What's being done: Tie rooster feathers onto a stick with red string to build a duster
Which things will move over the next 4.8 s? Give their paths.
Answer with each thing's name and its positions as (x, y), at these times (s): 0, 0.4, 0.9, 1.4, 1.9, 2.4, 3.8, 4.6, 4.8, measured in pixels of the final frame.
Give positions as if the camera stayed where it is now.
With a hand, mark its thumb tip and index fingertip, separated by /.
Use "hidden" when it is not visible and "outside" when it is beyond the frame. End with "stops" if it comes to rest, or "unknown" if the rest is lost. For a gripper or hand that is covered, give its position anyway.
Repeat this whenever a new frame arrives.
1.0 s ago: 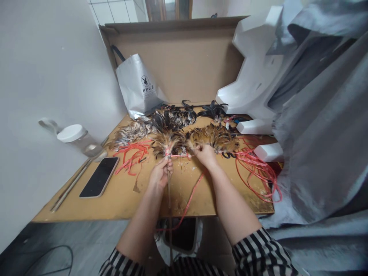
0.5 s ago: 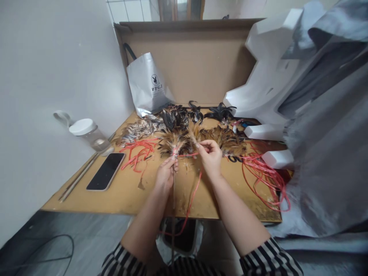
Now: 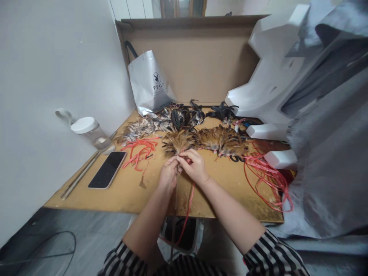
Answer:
feather duster on a stick: (178, 152) (178, 153) (179, 154) (176, 153) (178, 152) (181, 151) (184, 151) (181, 159) (178, 158)
left hand: (182, 158)/(182, 157) (182, 157)/(181, 157) (181, 157)/(182, 159) (180, 156)/(180, 159) (183, 156)/(183, 160) (182, 157)/(182, 155) (183, 159)/(183, 155) (178, 163)/(180, 172) (176, 160)/(177, 171)
right hand: (180, 158)/(179, 157) (180, 154)/(183, 155) (180, 156)/(183, 159) (185, 154)/(188, 159) (181, 159)/(181, 159) (184, 156)/(185, 159) (184, 157)/(185, 157) (179, 168)/(178, 164) (176, 166)/(178, 160)

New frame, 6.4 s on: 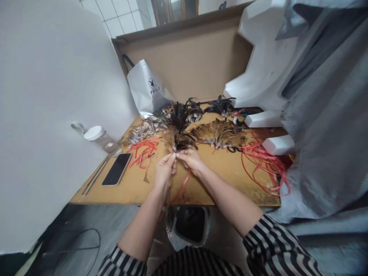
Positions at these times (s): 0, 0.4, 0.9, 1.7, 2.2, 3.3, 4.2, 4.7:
feather duster on a stick: (175, 149) (164, 144) (162, 144) (164, 146) (167, 148) (165, 147) (171, 145) (168, 144)
length of red string: (184, 182) (187, 179) (165, 176) (165, 176) (165, 176) (173, 176) (175, 175) (176, 175)
tuft of brown and black feathers: hidden (184, 140) (184, 139) (169, 137) (167, 142) hidden hidden hidden
left hand: (177, 154)/(176, 157) (165, 149)/(167, 149) (162, 150)/(164, 149) (165, 151)/(165, 152) (168, 152)/(168, 152) (168, 150)/(168, 154) (170, 154)/(168, 144) (169, 151)/(170, 149)
right hand: (175, 153)/(177, 157) (182, 154)/(185, 160) (188, 143)/(190, 146) (172, 143)/(177, 144) (167, 151)/(169, 151) stops

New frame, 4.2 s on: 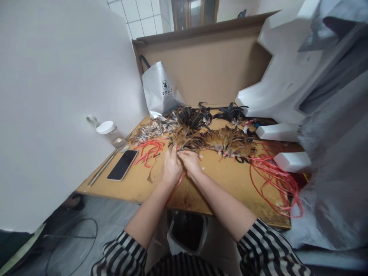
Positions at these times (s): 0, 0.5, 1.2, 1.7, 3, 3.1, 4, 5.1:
feather duster on a stick: (179, 147) (176, 147) (173, 150) (167, 150) (172, 148) stops
tuft of brown and grey feathers: hidden hidden hidden (186, 144) (173, 139) (169, 141) (176, 141) (175, 141)
left hand: (177, 157)/(176, 146) (177, 153)/(177, 152) (176, 150)/(174, 160) (171, 149)/(168, 155) (174, 148)/(173, 152) stops
right hand: (177, 153)/(176, 154) (175, 152)/(176, 153) (178, 156)/(177, 160) (178, 158)/(179, 163) (176, 149)/(181, 149) (172, 152)/(176, 152) (177, 148)/(181, 151) (175, 155)/(177, 155)

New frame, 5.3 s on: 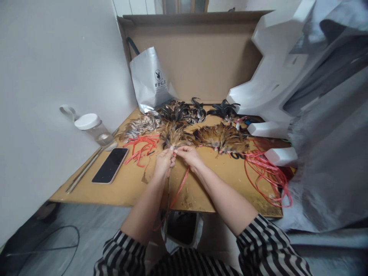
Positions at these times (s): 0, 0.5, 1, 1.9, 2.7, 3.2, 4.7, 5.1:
length of red string: (183, 181) (182, 182) (184, 180) (187, 179) (189, 178) (184, 181) (194, 181) (193, 184)
tuft of brown and grey feathers: (174, 138) (174, 138) (177, 138) (180, 138) (182, 138) (175, 138) hidden hidden
left hand: (175, 146)/(174, 153) (174, 147)/(175, 153) (178, 152)/(176, 153) (175, 148)/(177, 152) (182, 152)/(180, 156) (175, 149)/(176, 146) (182, 153)/(177, 149) (179, 154)/(182, 151)
right hand: (174, 150)/(177, 152) (173, 151)/(176, 153) (176, 151)/(178, 153) (179, 149)/(184, 152) (180, 149)/(182, 150) (175, 152)/(175, 154) (181, 148)/(182, 150) (178, 150)/(177, 153)

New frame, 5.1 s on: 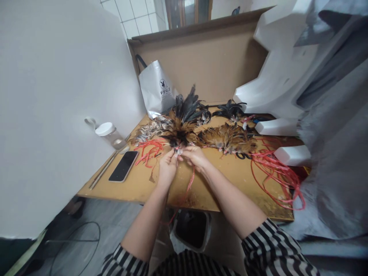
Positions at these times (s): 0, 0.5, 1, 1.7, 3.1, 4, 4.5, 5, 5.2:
length of red string: (191, 181) (190, 178) (190, 180) (179, 177) (177, 171) (172, 174) (171, 173) (171, 173) (174, 172)
left hand: (180, 154)/(183, 151) (178, 155)/(180, 149) (184, 155)/(177, 147) (176, 153)/(178, 162) (180, 155)/(180, 151) (176, 157)/(177, 153) (174, 154)/(179, 159) (172, 156)/(174, 165) (173, 157)/(176, 162)
right hand: (179, 151)/(179, 153) (179, 152)/(180, 156) (180, 150)/(180, 151) (177, 154)/(178, 157) (177, 150)/(182, 154) (173, 155)/(176, 159) (176, 155)/(179, 159) (173, 157)/(176, 160) (173, 157)/(176, 160)

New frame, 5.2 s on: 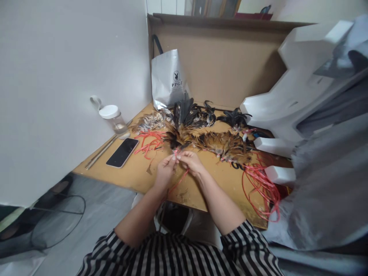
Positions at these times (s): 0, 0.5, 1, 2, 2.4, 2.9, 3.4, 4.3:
feather duster on a stick: (177, 149) (174, 149) (170, 150) (169, 150) (172, 151) (173, 155) (174, 154) (169, 151)
length of red string: (182, 177) (185, 177) (175, 179) (164, 183) stops
tuft of brown feathers: hidden (197, 142) (197, 142) (196, 139) (186, 143) (174, 149) (178, 148) (171, 145)
left hand: (176, 156)/(178, 162) (177, 158)/(176, 158) (171, 159)/(171, 158) (171, 159)/(171, 158) (173, 159)/(174, 159) (174, 159)/(175, 160) (172, 158)/(177, 163) (170, 156)/(173, 156)
right hand: (177, 156)/(178, 159) (177, 156)/(177, 159) (183, 153)/(182, 155) (192, 147)/(196, 149) (183, 153)/(185, 154) (173, 158)/(176, 161) (175, 158)/(178, 159) (173, 160)/(173, 161)

